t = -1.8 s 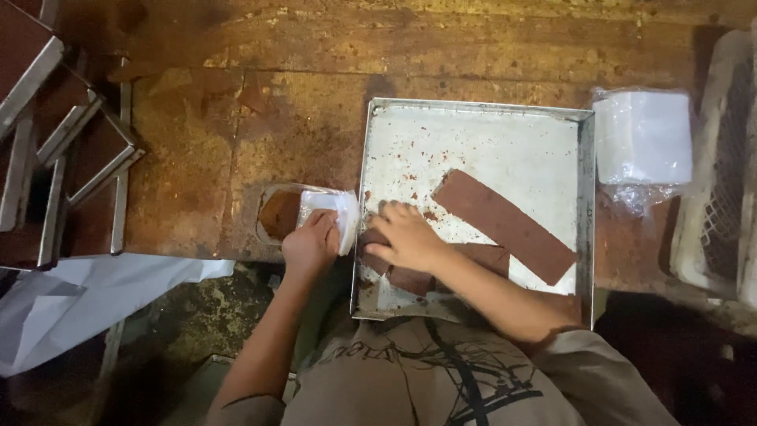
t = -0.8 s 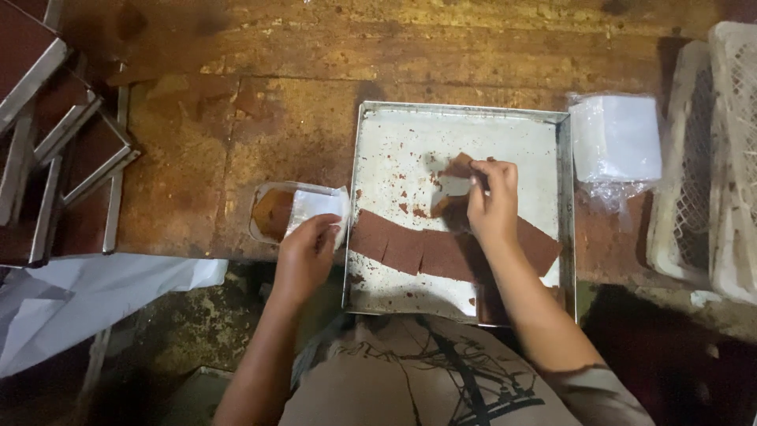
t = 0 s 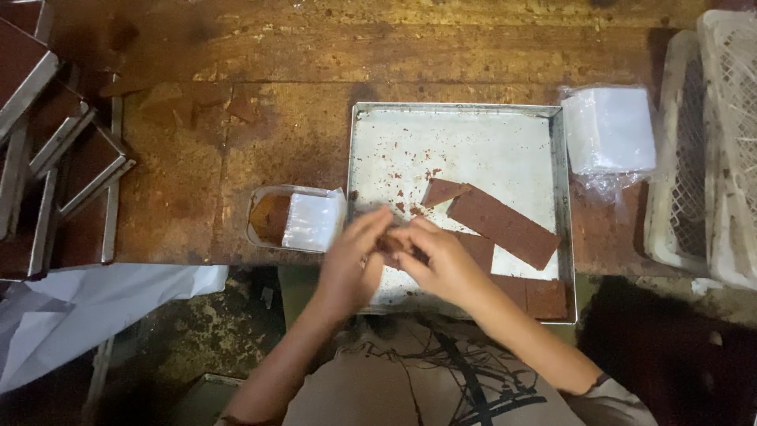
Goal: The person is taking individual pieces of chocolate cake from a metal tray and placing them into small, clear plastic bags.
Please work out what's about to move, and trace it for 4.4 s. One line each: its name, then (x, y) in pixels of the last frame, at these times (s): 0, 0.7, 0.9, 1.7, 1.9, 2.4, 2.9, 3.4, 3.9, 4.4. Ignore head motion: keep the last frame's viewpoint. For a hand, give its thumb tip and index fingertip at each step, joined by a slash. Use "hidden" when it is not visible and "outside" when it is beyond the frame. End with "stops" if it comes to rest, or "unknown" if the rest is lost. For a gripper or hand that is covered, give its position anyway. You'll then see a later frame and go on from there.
chocolate cake piece: (441, 193) (433, 202) (441, 195) (419, 243) (441, 259) hidden hidden hidden hidden hidden
chocolate cake piece: (471, 208) (471, 208) (471, 208) (471, 208) (471, 208) (466, 214) (490, 170) (400, 246) hidden hidden
chocolate cake piece: hidden hidden hidden hidden hidden hidden (466, 228) (466, 228) (454, 211) (492, 193)
small clear plastic bag: hidden hidden hidden (389, 224) (443, 267) hidden hidden hidden hidden hidden
small clear plastic bag: hidden hidden hidden hidden hidden hidden (340, 214) (394, 237) hidden hidden
left hand: (377, 252)/(393, 220) (330, 233)/(331, 230) (331, 240)/(332, 232) (402, 265)/(419, 246) (387, 266)/(403, 251) (325, 244)/(331, 233) (342, 245)/(352, 223) (384, 258)/(401, 222) (336, 236)/(326, 234) (354, 246)/(363, 221)
right hand: (401, 258)/(397, 247) (440, 213)/(447, 177) (439, 216)/(440, 188) (403, 257)/(409, 243) (452, 267)/(428, 264) (479, 219)/(491, 191) (488, 190)/(504, 182) (404, 262)/(397, 236) (467, 219)/(437, 211) (491, 179)/(502, 176)

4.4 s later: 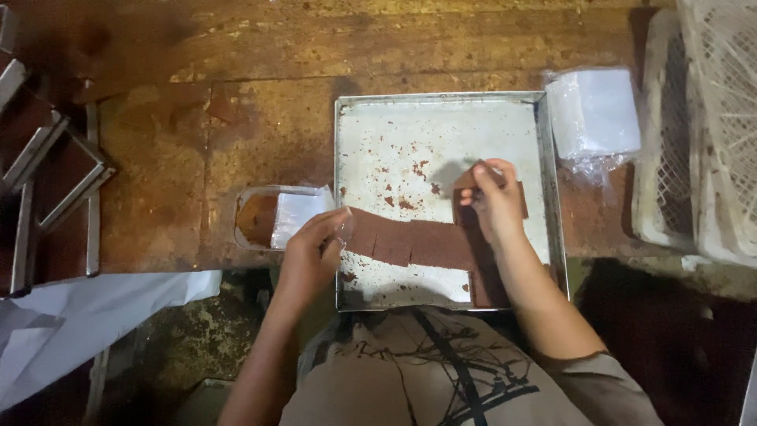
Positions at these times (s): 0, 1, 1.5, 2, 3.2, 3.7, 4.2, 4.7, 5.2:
chocolate cake piece: (468, 208) (469, 206) (428, 225) (424, 211) hidden hidden hidden hidden hidden
chocolate cake piece: (529, 221) (529, 221) (529, 221) (529, 221) (462, 197) (400, 214) (381, 238) (413, 241) hidden
small clear plastic bag: hidden hidden hidden hidden hidden (336, 212) (359, 229) (398, 231) hidden
left hand: (340, 242)/(348, 216) (310, 234)/(312, 222) (311, 227)/(317, 226) (317, 238)/(319, 229) (324, 240)/(321, 234) (350, 230)/(355, 220) (348, 230)/(363, 213) (394, 290)/(425, 275) (312, 234)/(313, 225)
right hand: (476, 168)/(487, 163) (475, 229)/(473, 181) (445, 234)/(447, 225) (428, 220)/(426, 201) (457, 196)/(457, 180) (414, 224)/(411, 209) (411, 257)/(401, 250) (424, 249)/(410, 233) (467, 227)/(486, 208)

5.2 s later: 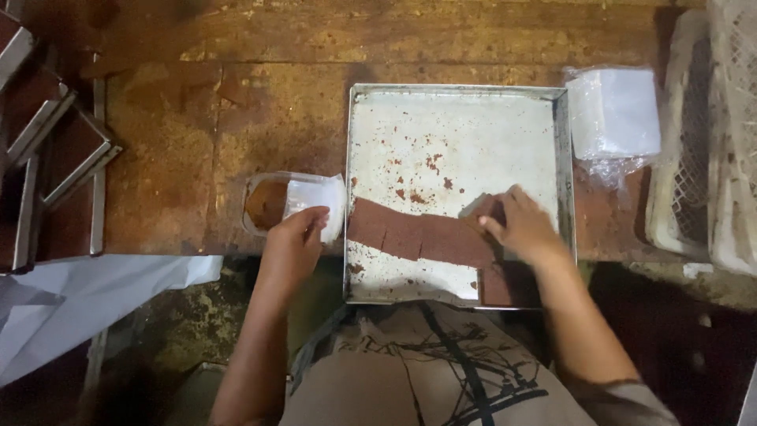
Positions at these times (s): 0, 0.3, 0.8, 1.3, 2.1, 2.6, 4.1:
chocolate cake piece: (487, 213) (467, 229) (462, 189) (478, 174) hidden hidden hidden
chocolate cake piece: (368, 222) (368, 222) (368, 222) (368, 222) (365, 223) (385, 218) hidden
chocolate cake piece: (403, 234) (403, 234) (403, 234) (403, 234) hidden hidden (397, 220)
small clear plastic bag: hidden hidden hidden hidden (328, 206) (374, 198) hidden
left hand: (324, 223)/(325, 214) (330, 210)/(333, 216) (322, 224)/(325, 221) (316, 224)/(322, 221) (333, 220)/(331, 218) (379, 220)/(381, 214) (348, 223)/(359, 203)
right hand: (480, 225)/(500, 207) (479, 232)/(483, 219) (468, 207)/(470, 201) (467, 197)/(484, 176) (367, 243)/(375, 217) (381, 206)/(397, 186) (414, 235)/(403, 222)

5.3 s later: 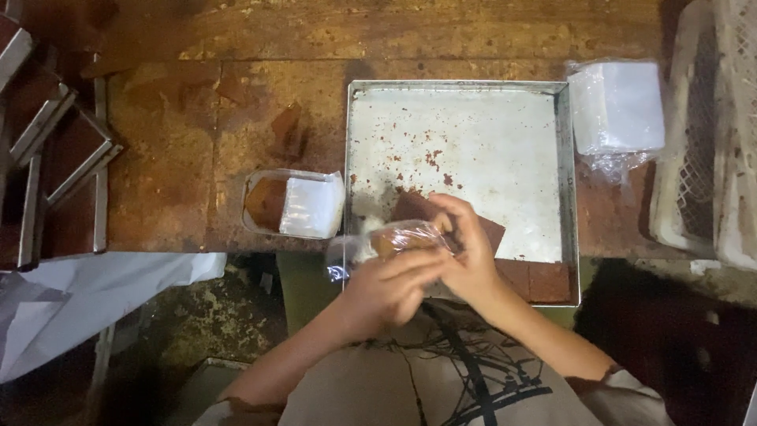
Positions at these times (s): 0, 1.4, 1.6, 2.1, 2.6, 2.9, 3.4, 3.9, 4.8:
chocolate cake piece: hidden (414, 186) (398, 211) (400, 220) hidden hidden hidden hidden hidden
chocolate cake piece: hidden hidden hidden hidden (396, 240) (389, 259) (366, 213) (395, 228) hidden
small clear plastic bag: hidden hidden (322, 231) (380, 210) (324, 109) hidden hidden hidden hidden
small clear plastic bag: hidden hidden hidden hidden hidden hidden (354, 195) (375, 207) hidden
left hand: (416, 279)/(442, 264) (344, 223)/(339, 221) (367, 234)/(370, 235) (402, 247)/(411, 214) (329, 231)/(327, 222) (316, 221)/(318, 213) (351, 225)/(355, 190) (392, 274)/(430, 244) (335, 220)/(323, 217)
right hand: (430, 240)/(437, 198) (413, 195)/(423, 182) (409, 222)/(421, 200) (439, 251)/(410, 222) (433, 200)/(418, 164) (388, 288)/(390, 267) (395, 228)/(367, 201) (411, 240)/(386, 186) (465, 202)/(451, 172)

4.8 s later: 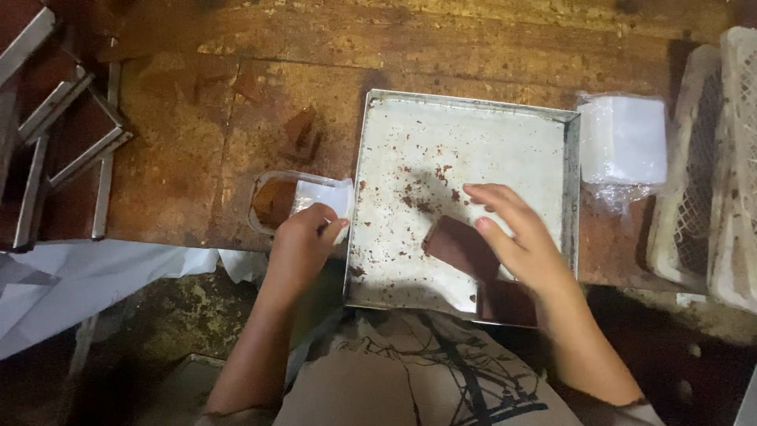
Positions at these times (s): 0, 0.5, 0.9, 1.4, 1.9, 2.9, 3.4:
chocolate cake piece: (479, 257) (470, 244) (460, 218) (428, 260) hidden hidden hidden
chocolate cake piece: hidden hidden (463, 281) (445, 281) (429, 281) hidden hidden
chocolate cake piece: (447, 240) (447, 240) (447, 240) (447, 240) (447, 240) (409, 232) (415, 216)
small clear plastic bag: hidden hidden (337, 206) (419, 252) hidden hidden hidden
small clear plastic bag: hidden hidden hidden hidden hidden (324, 205) (343, 202)
left hand: (345, 226)/(332, 221) (337, 221)/(336, 212) (335, 240)/(348, 209) (390, 253)/(406, 241) (338, 223)/(337, 213) (340, 225)/(339, 220) (354, 237)/(372, 203)
right hand: (479, 220)/(467, 189) (480, 257)/(479, 239) (476, 220)/(485, 199) (441, 269)/(418, 269) (434, 294)/(436, 283) (403, 227)/(405, 182) (442, 232)/(435, 218)

